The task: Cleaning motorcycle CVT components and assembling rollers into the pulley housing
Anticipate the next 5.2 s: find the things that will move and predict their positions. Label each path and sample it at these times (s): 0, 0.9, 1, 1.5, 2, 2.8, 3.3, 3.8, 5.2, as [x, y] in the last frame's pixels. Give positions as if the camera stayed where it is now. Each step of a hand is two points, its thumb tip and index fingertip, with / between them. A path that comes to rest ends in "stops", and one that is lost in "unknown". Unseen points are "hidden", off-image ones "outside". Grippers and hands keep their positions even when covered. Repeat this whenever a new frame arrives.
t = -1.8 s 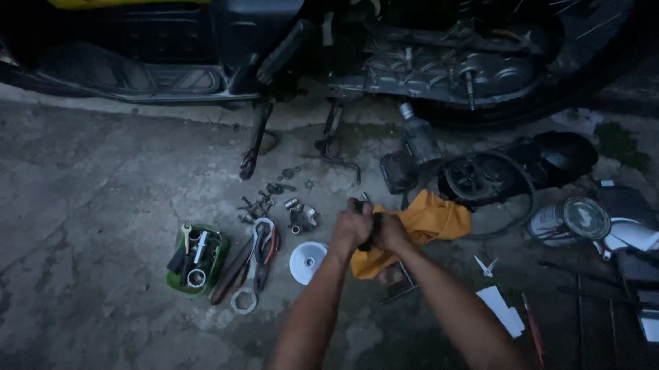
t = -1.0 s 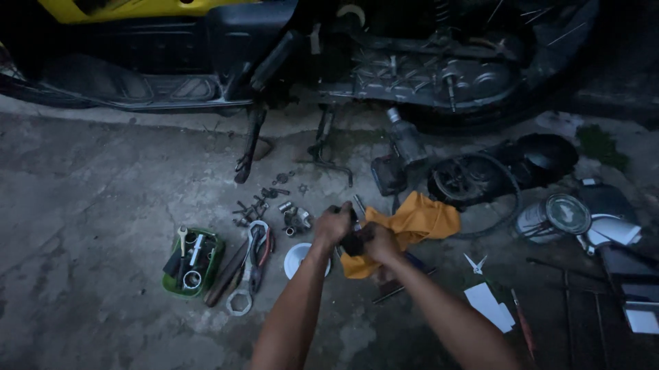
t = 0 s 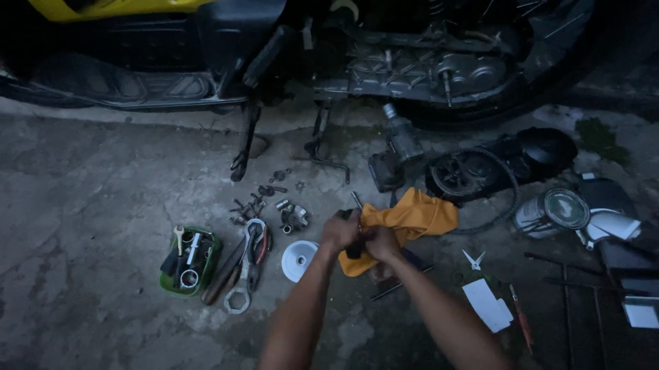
left hand: [361, 207]/[350, 214] [353, 201]/[348, 215] [347, 211]/[345, 214] [355, 208]/[343, 219] [355, 212]/[346, 220] [352, 212]/[346, 226] [349, 214]/[347, 226] [355, 215]/[352, 228] [344, 209]/[343, 224]

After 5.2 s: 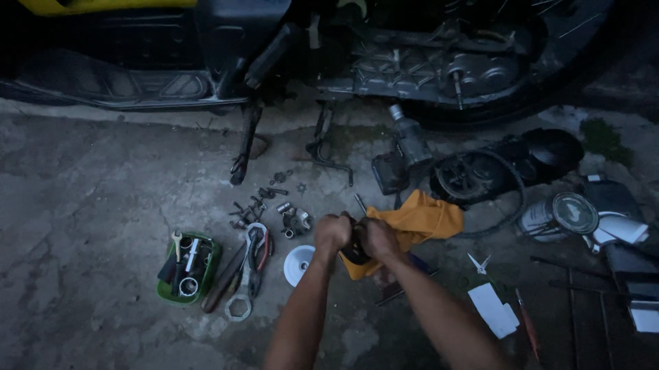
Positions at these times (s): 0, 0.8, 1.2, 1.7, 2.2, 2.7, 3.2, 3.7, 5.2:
black round pulley housing: [354, 243] [356, 227] [355, 226] [357, 227] [352, 230] [355, 226] [356, 226] [348, 226] [353, 226]
left hand: [344, 207]/[342, 222] [354, 202]/[347, 199] [356, 206]/[349, 200] [362, 207]/[352, 197] [353, 200]/[353, 198] [362, 193]/[357, 191] [360, 194]/[357, 195] [352, 200]/[349, 195] [354, 199]/[355, 210]
right hand: [363, 231]/[361, 229] [364, 226]/[362, 217] [364, 229]/[361, 224] [360, 228]/[359, 222] [358, 226]/[353, 221] [358, 217]/[355, 215] [365, 220]/[361, 214] [357, 222]/[350, 212] [364, 227]/[360, 223]

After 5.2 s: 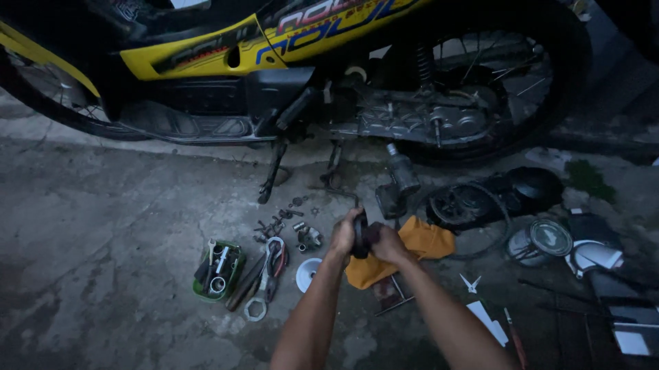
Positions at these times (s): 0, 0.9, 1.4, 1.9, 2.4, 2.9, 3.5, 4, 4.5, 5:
black round pulley housing: [360, 234] [360, 236] [363, 237] [363, 240] [362, 238] [360, 237] [359, 235] [359, 240] [361, 244] [345, 241]
left hand: [360, 210]/[362, 223] [355, 210]/[363, 226] [361, 206]/[372, 230] [363, 214]/[365, 228] [357, 209]/[363, 227] [355, 209]/[366, 226] [358, 208]/[366, 227] [354, 209]/[359, 233] [355, 215]/[367, 238] [339, 218]/[352, 228]
right hand: [370, 237]/[367, 235] [372, 237]/[375, 237] [372, 229]/[371, 236] [375, 243]/[370, 238] [370, 238]/[370, 239] [366, 237]/[367, 235] [368, 237]/[369, 235] [368, 233]/[369, 236] [375, 239]/[377, 234] [373, 229]/[375, 224]

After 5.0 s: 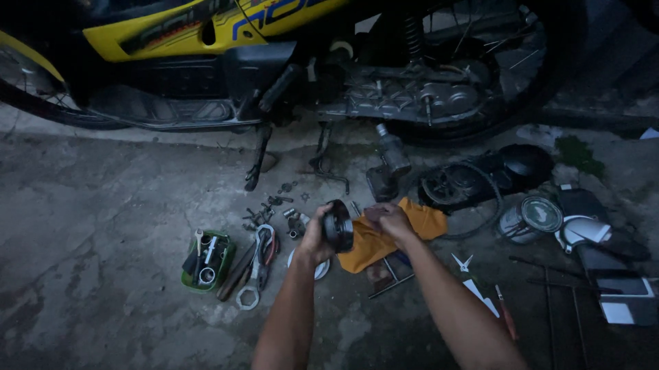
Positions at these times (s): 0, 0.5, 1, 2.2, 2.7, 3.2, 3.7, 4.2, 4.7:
black round pulley housing: [338, 226] [348, 230] [341, 229] [304, 237] [305, 236] [318, 243] [340, 225] [350, 192] [325, 202]
orange cloth: [410, 226] [410, 226] [410, 226] [410, 226] [400, 222] [407, 231] [432, 232] [430, 222] [393, 241]
small reddish-brown sandpaper piece: [374, 215] [358, 223] [354, 226] [357, 232] [317, 218] stops
left hand: [331, 204]/[345, 213] [341, 205]/[349, 217] [335, 205]/[341, 221] [293, 218]/[303, 222] [289, 218]/[301, 219] [302, 221]/[313, 219] [347, 197]/[342, 211] [334, 171]/[353, 178] [311, 184]/[329, 188]
right hand: [366, 214]/[368, 209] [362, 227]/[359, 222] [354, 232]/[352, 231] [361, 230]/[359, 227] [349, 249]/[346, 236] [340, 237]/[334, 230] [353, 233]/[347, 226] [371, 218]/[360, 210] [343, 232]/[331, 228]

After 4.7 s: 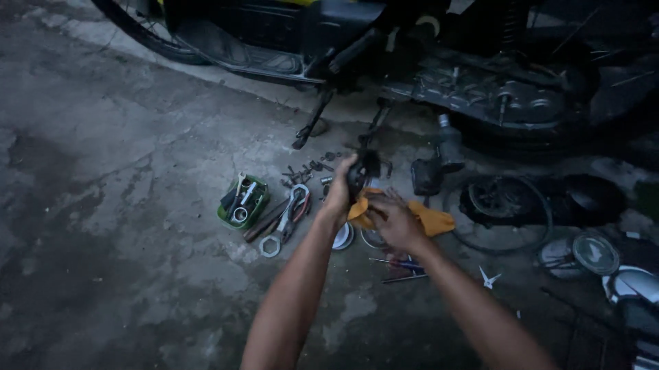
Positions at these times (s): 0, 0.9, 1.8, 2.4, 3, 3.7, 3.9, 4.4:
black round pulley housing: [362, 176] [367, 200] [366, 201] [369, 197] [378, 196] [378, 200] [371, 200] [377, 201]
left hand: [354, 155]/[370, 166] [363, 182]/[368, 187] [360, 175]/[379, 191] [364, 165]/[367, 186] [383, 176]/[379, 176] [385, 179]/[375, 174] [378, 174]/[371, 171] [382, 175]/[380, 187]
right hand: [371, 207]/[362, 201] [376, 205]/[376, 201] [383, 211]/[384, 205] [388, 206]/[383, 204] [390, 203]/[391, 195] [383, 200]/[382, 196] [382, 211]/[375, 205] [386, 202]/[392, 186]

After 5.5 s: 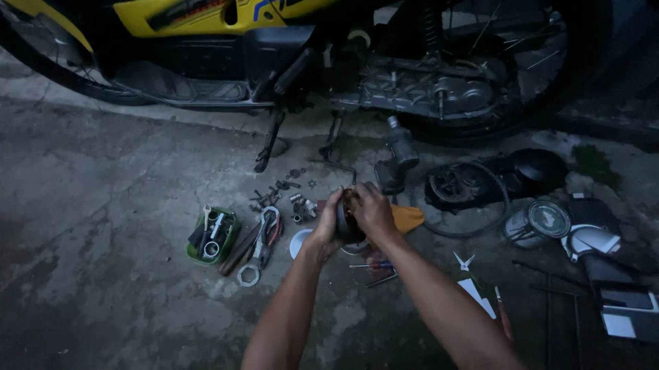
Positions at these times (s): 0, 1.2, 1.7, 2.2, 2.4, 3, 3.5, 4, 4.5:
black round pulley housing: [348, 217] [333, 215] [336, 217] [343, 226] [339, 224] [340, 225] [347, 217] stops
left hand: [340, 189]/[357, 203] [328, 192]/[334, 196] [333, 192]/[338, 198] [349, 210]/[334, 207] [343, 208]/[331, 209] [347, 202]/[344, 207] [349, 196]/[349, 204] [356, 190]/[350, 197] [353, 195]/[351, 209]
right hand: [354, 197]/[354, 190] [336, 228]/[334, 220] [350, 214]/[341, 207] [352, 209]/[349, 207] [355, 208]/[350, 207] [349, 213]/[346, 205] [353, 207]/[355, 204] [355, 199]/[356, 193] [352, 197]/[349, 191]

